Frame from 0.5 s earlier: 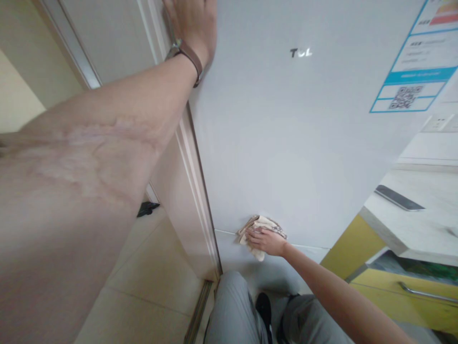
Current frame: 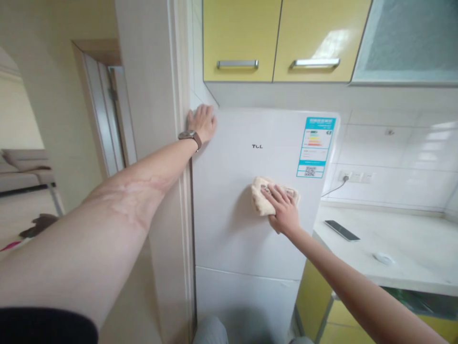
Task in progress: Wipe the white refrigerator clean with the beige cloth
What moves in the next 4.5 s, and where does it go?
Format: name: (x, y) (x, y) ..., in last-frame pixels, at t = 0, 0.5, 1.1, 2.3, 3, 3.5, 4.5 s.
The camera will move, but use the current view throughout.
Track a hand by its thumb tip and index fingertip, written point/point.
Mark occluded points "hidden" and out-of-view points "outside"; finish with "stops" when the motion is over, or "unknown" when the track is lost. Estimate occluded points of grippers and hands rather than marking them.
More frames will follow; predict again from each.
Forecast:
beige cloth: (273, 198) (282, 187) (251, 209) (229, 127) (223, 128) (209, 142) (206, 177)
left hand: (215, 118)/(214, 109) (289, 184)/(286, 180) (253, 189)/(257, 192) (238, 118)/(241, 103) (242, 130)/(237, 104) (229, 141)/(220, 121) (223, 180)/(216, 162)
right hand: (272, 211)/(261, 192) (284, 165)/(277, 172) (263, 188)/(257, 172) (302, 115)/(302, 121) (302, 114)/(299, 118) (303, 116)/(302, 117) (306, 115)/(306, 112)

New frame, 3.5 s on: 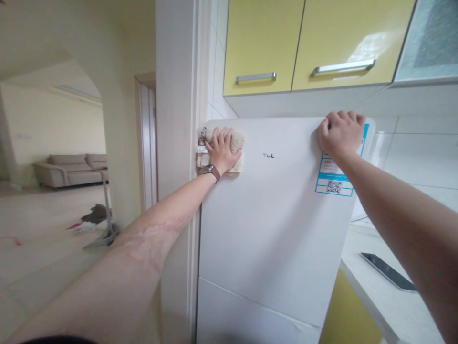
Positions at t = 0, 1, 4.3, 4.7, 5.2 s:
beige cloth: (220, 150) (216, 185) (209, 274) (218, 266) (229, 151)
left hand: (240, 150)/(232, 130) (233, 189)/(226, 170) (218, 286)/(221, 269) (219, 256)/(217, 243) (244, 146)/(237, 135)
right hand: (325, 122)/(325, 124) (329, 122)/(330, 118) (330, 120)/(331, 115) (331, 124)/(329, 121) (326, 124)/(324, 124)

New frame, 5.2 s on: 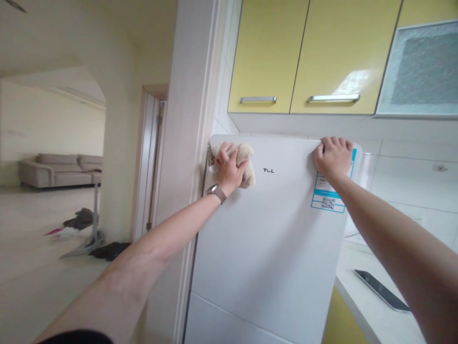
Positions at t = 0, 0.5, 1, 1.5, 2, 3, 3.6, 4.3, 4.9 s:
beige cloth: (232, 164) (242, 154) (237, 170) (232, 182) (230, 192) (225, 207) (223, 220) (223, 226) (222, 230)
left hand: (246, 160)/(241, 150) (261, 154)/(255, 139) (257, 170)/(248, 154) (250, 184)/(245, 167) (247, 194)/(241, 177) (243, 209)/(236, 192) (241, 223)/(234, 206) (240, 231)/(233, 214) (241, 234)/(233, 216)

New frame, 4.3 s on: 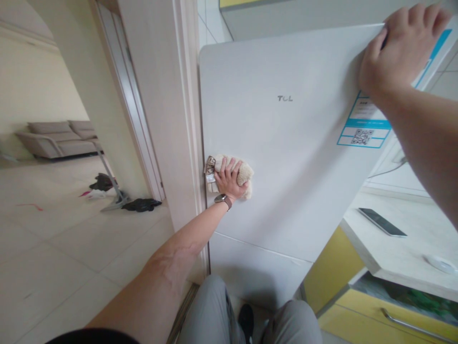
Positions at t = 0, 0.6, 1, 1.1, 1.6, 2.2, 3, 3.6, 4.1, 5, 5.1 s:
beige cloth: (229, 176) (229, 180) (229, 180) (229, 180) (229, 183) (229, 190) (229, 198) (229, 204) (229, 212) (227, 228) (230, 222)
left hand: (248, 180)/(239, 163) (249, 182)/(240, 166) (249, 184)/(240, 167) (248, 184)/(240, 167) (248, 187)/(240, 174) (247, 195)/(240, 182) (248, 204)/(240, 191) (247, 214)/(239, 200) (246, 222)/(239, 209) (242, 238)/(243, 226) (244, 229)/(243, 216)
right hand: (372, 40)/(376, 34) (370, 42)/(377, 38) (371, 41)/(378, 38) (371, 42)/(378, 36) (370, 40)/(379, 31) (387, 29)/(385, 28) unknown

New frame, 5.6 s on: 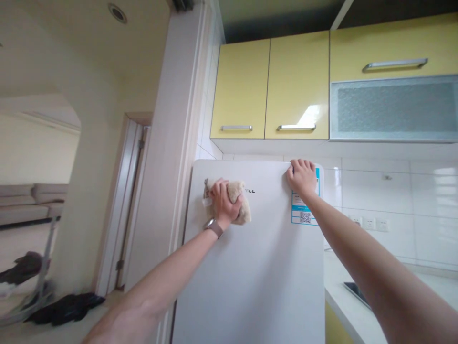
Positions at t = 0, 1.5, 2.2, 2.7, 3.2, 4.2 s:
beige cloth: (228, 201) (232, 204) (232, 210) stops
left hand: (240, 193)/(232, 184) (251, 204)/(245, 191) (251, 211)/(244, 196) stops

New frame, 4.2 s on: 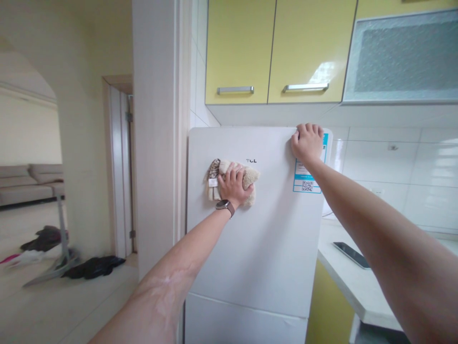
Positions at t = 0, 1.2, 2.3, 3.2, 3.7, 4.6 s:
beige cloth: (232, 183) (232, 182) (232, 182) (232, 183) (232, 182) (233, 206)
left hand: (252, 184)/(245, 170) (252, 184)/(245, 170) (252, 184)/(245, 170) (252, 184)/(245, 170) (252, 185)/(245, 171) (251, 209)/(244, 195)

